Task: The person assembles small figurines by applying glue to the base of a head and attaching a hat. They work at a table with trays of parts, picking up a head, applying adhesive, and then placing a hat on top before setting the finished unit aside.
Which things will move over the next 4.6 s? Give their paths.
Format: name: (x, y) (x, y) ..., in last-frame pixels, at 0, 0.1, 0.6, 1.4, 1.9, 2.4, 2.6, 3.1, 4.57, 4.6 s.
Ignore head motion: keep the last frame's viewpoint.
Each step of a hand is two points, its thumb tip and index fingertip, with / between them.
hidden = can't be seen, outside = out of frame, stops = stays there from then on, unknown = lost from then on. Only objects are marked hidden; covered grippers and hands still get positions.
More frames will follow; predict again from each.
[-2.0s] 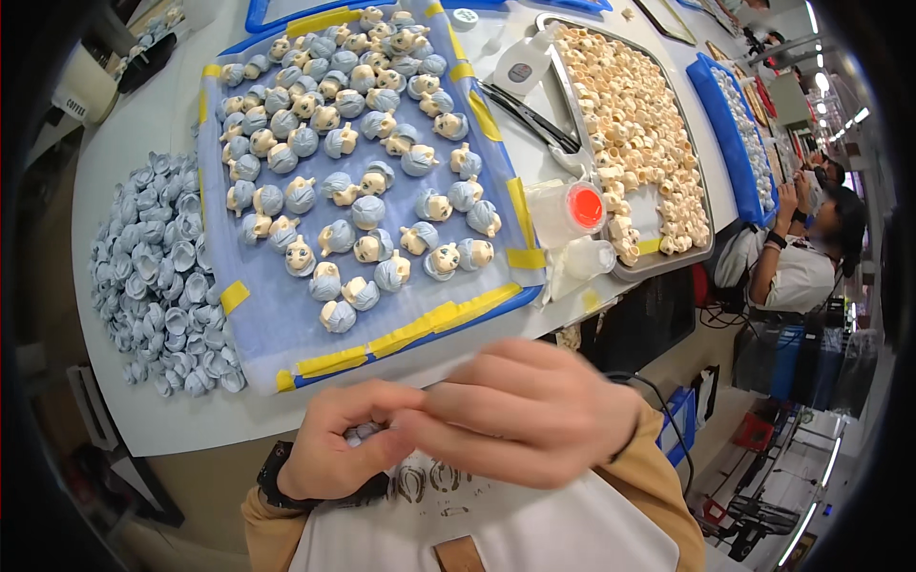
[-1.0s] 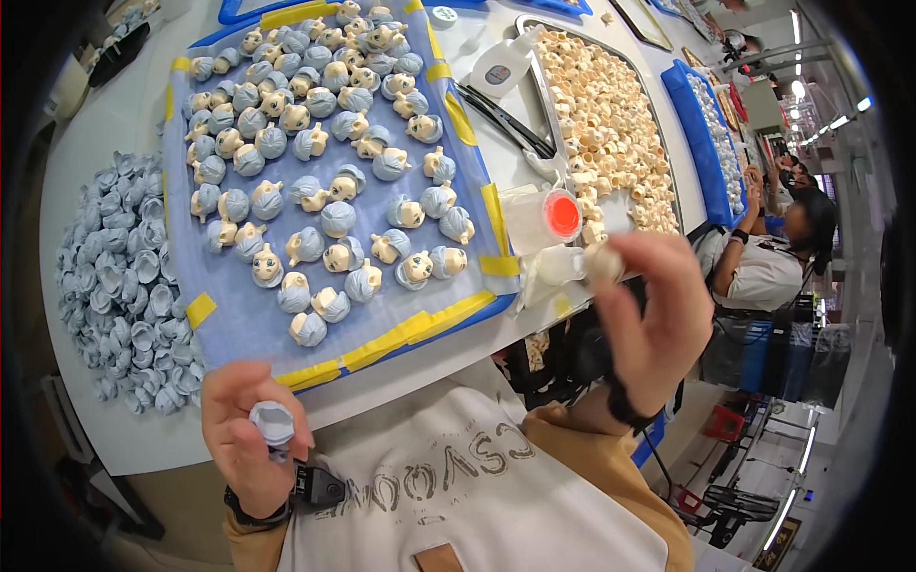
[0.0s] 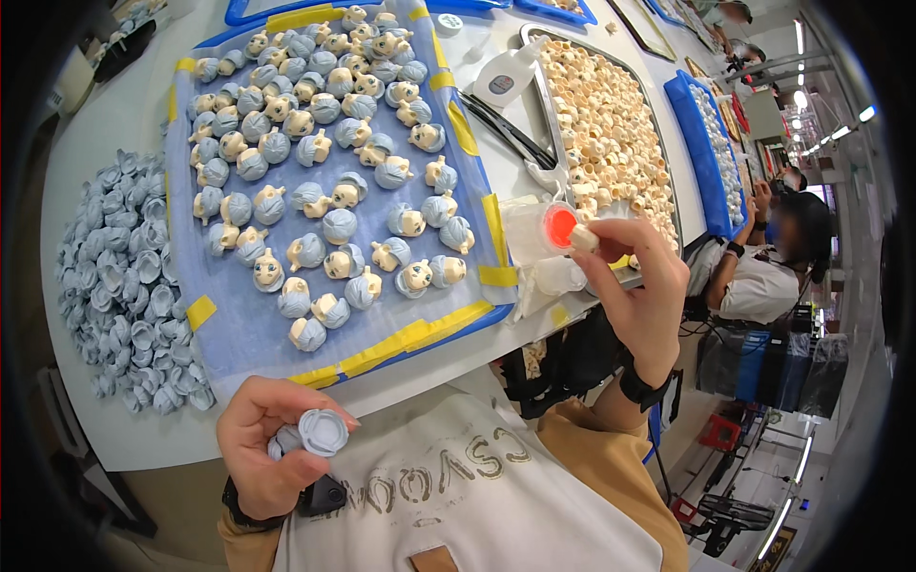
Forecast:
cream figurine head: (584, 239) (587, 253) (382, 443) (383, 357) (385, 313) stops
light blue figurine hat: (323, 432) (334, 425) (361, 443) (392, 313) (381, 304) stops
left hand: (324, 463)/(307, 377) (336, 456)/(320, 380) (372, 466)/(350, 414) unknown
right hand: (582, 254)/(597, 230) (579, 275)/(600, 250) (400, 457)/(383, 425) (400, 345)/(390, 293) (622, 282)/(633, 257) (642, 261)/(644, 253) (631, 257)/(636, 246) (633, 250)/(641, 234) stops

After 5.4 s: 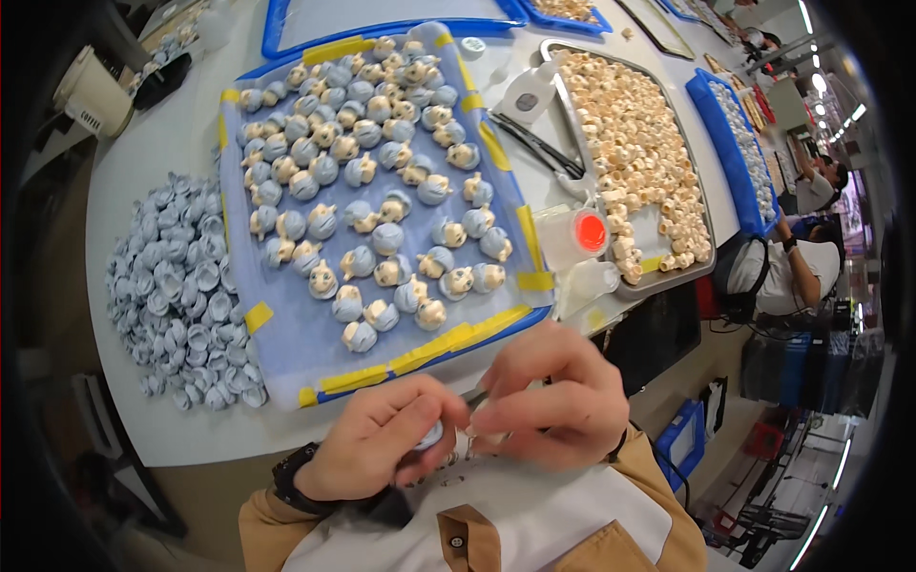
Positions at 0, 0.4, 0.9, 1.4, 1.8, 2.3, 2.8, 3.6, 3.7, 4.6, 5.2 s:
cream figurine head: hidden hidden (442, 473) (620, 232) (607, 233) (603, 292) (452, 410) (422, 388) (423, 389) (432, 391) (440, 378)
light blue figurine hat: (428, 435) (421, 430) (412, 423) (404, 417) (401, 385) (427, 384) (433, 408) (413, 390) (434, 402) (446, 404) (447, 392)
light blue figurine hat: hidden hidden hidden hidden (382, 425) (371, 415) (358, 433) hidden hidden hidden (405, 449)
left hand: (416, 414)/(454, 414) (434, 437)/(451, 422) (424, 467)/(456, 451) (392, 425)/(412, 374) (370, 381)/(396, 345) (417, 412)/(420, 355) (430, 428)/(414, 393) (412, 407)/(401, 381) (408, 404)/(407, 384) (420, 402)/(451, 402) (415, 397)/(456, 387)
right hand: (485, 425)/(484, 413) (441, 453)/(425, 414) (454, 456)/(425, 436) (622, 248)/(626, 213) (610, 247)/(611, 215) (579, 320)/(606, 286) (455, 430)/(457, 384) (410, 433)/(415, 353) (409, 429)/(417, 353) (421, 425)/(433, 373) (418, 396)/(435, 363)

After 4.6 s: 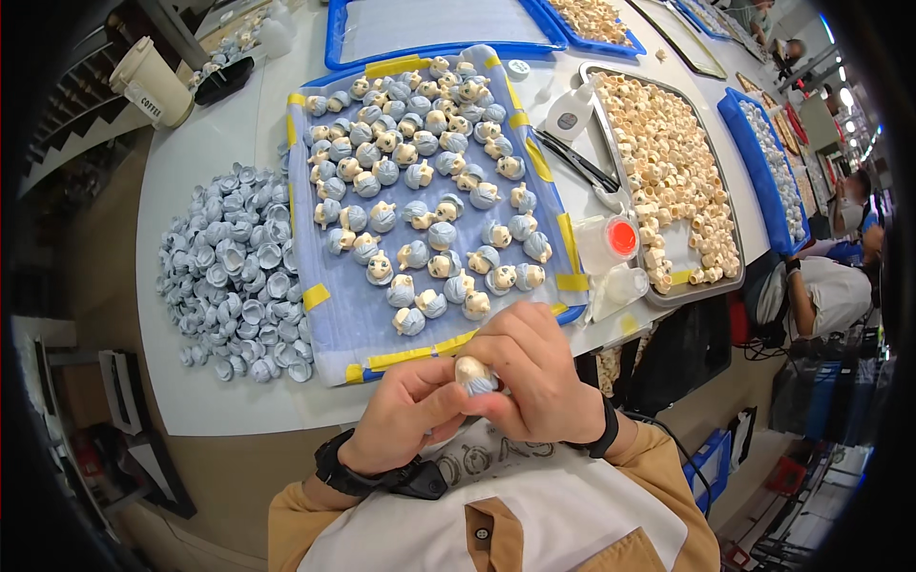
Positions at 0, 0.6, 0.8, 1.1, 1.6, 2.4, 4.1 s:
cream figurine head: (469, 370) (477, 360) (523, 307) (497, 300) stops
light blue figurine hat: (481, 385) (483, 374) (525, 319) (494, 295) stops
light blue figurine hat: hidden (438, 427) (404, 438) hidden hidden hidden hidden
left hand: (457, 381)/(485, 388) (453, 374)/(490, 374) (414, 413)/(449, 395) (370, 462)/(387, 467) (350, 449)/(363, 459) (372, 281)/(378, 297) (392, 291)/(395, 306)
right hand: (456, 403)/(472, 355) (455, 377)/(473, 346) (501, 332)/(518, 298) (540, 392)/(538, 357) (573, 450)/(577, 457) (540, 369)/(544, 375) (548, 390)/(550, 395)

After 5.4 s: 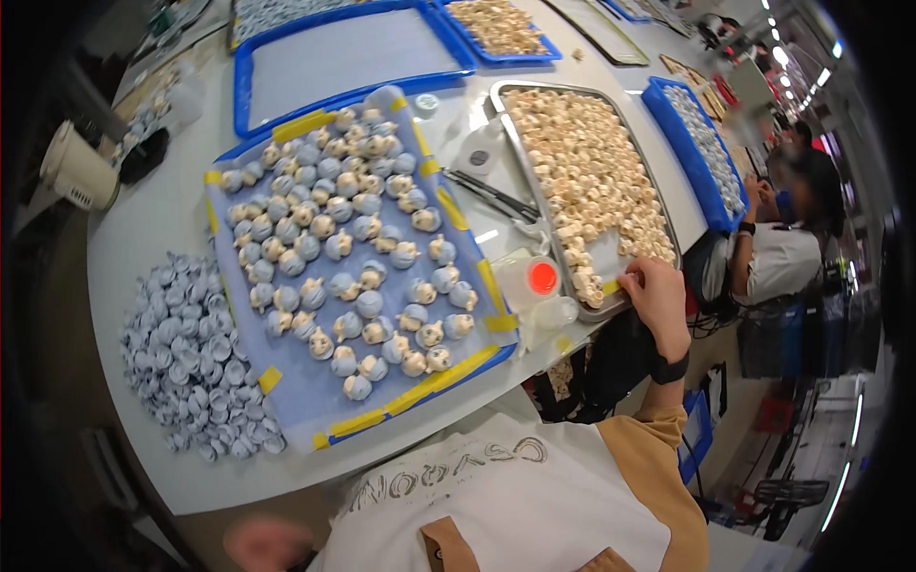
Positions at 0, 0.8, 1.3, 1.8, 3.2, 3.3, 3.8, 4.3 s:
cream figurine head: hidden (435, 456) (558, 272) (556, 280) (465, 334) stops
light blue figurine hat: hidden (422, 456) (398, 446) (389, 436) (456, 341) stops
left hand: (275, 540)/(276, 519) (426, 478)/(435, 441) (396, 469)/(403, 425) (389, 459)/(378, 413) (256, 476)/(174, 461) (257, 459)/(173, 446) (227, 443)/(193, 437) (201, 451)/(199, 447)
right hand: (624, 274)/(634, 271) (470, 448)/(445, 435) (566, 285)/(559, 260) (563, 290)/(562, 270) (470, 362)/(450, 315) (472, 357)/(455, 305) (477, 363)/(463, 324) (661, 247)/(666, 232)

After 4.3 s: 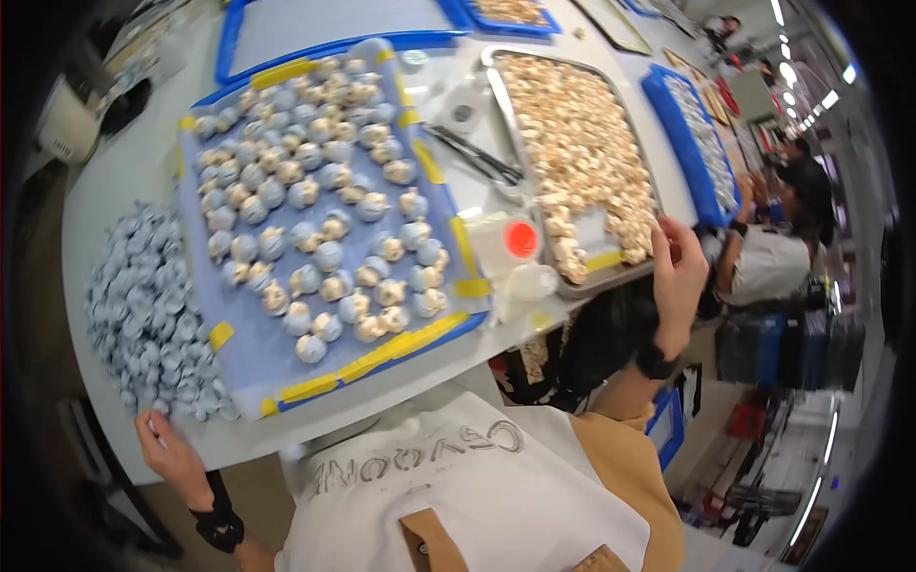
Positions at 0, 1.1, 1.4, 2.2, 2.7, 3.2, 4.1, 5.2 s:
cream figurine head: hidden hidden (638, 254) (378, 416) (556, 251) (550, 253) (413, 411) (383, 400)
light blue figurine hat: hidden (252, 490) (235, 421) (343, 414) (338, 407) (343, 402) (363, 405) (367, 400)
light blue figurine hat: hidden (249, 508) (264, 496) (329, 439) (319, 425) (310, 412) (327, 409) (321, 424)
bunch of light blue figurine hats: hidden (254, 521) (245, 476) hidden hidden (304, 424) hidden (313, 411)
left hand: (155, 413)/(154, 408) (226, 473)/(249, 480) (238, 446)/(251, 416) (366, 439)/(380, 406) (359, 425)/(361, 378) (348, 422)/(336, 380) (347, 395)/(372, 361) (375, 431)/(345, 390)
right hand: (654, 237)/(660, 223) (628, 259)/(633, 243) (635, 266)/(640, 244) (403, 434)/(396, 416) (560, 261)/(560, 233) (554, 264)/(560, 240) (411, 432)/(408, 393) (394, 435)/(371, 382)

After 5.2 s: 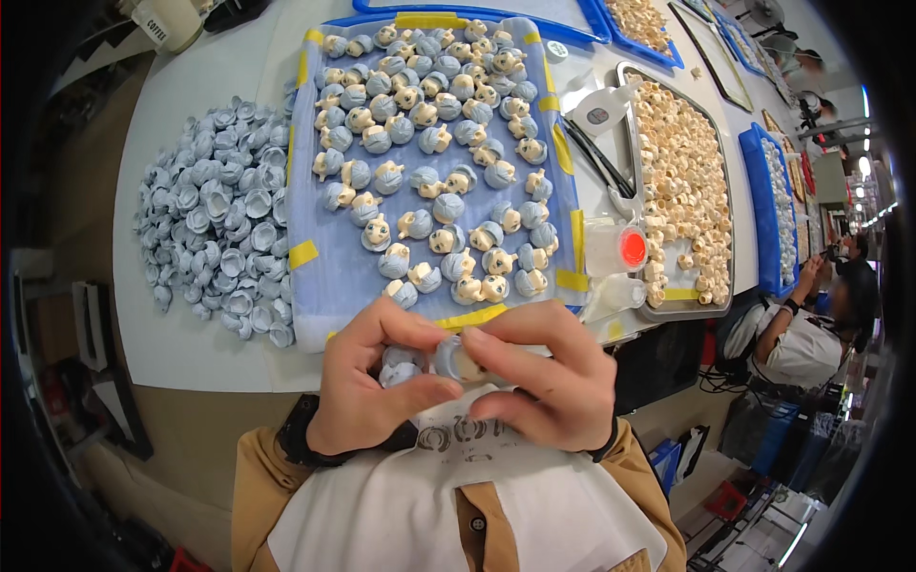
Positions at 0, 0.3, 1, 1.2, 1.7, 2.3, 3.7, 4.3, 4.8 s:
cream figurine head: (469, 362) (477, 341) (487, 193) stops
light blue figurine hat: (448, 359) (463, 342) (487, 185) stops
cream figurine head: (684, 260) (684, 260) (680, 271) (686, 299) (456, 425) (655, 262) (474, 373) (456, 380) hidden
light blue figurine hat: (399, 372) (396, 371) (390, 370) (419, 385) (404, 402) (440, 393) (454, 367) (437, 374) hidden
bunch of light blue figurine hats: (394, 356) (392, 366) (387, 389) (391, 389) (401, 389) (412, 389) (402, 365) (390, 376) (289, 354)
left hand: (459, 391)/(434, 342) (396, 354)/(410, 361) (367, 367)/(411, 369) (424, 381)/(434, 389) (443, 424)/(453, 395) (445, 407)/(471, 377) (443, 393)/(456, 342) (434, 391)/(438, 323) (255, 345)/(286, 302)
right hand: (471, 400)/(478, 337) (464, 356)/(480, 307) (672, 279)/(676, 261) (676, 308)/(690, 285) (465, 431)/(448, 397) (649, 281)/(664, 252) (471, 405)/(484, 354) (449, 408)/(468, 343) (408, 275)/(422, 216)

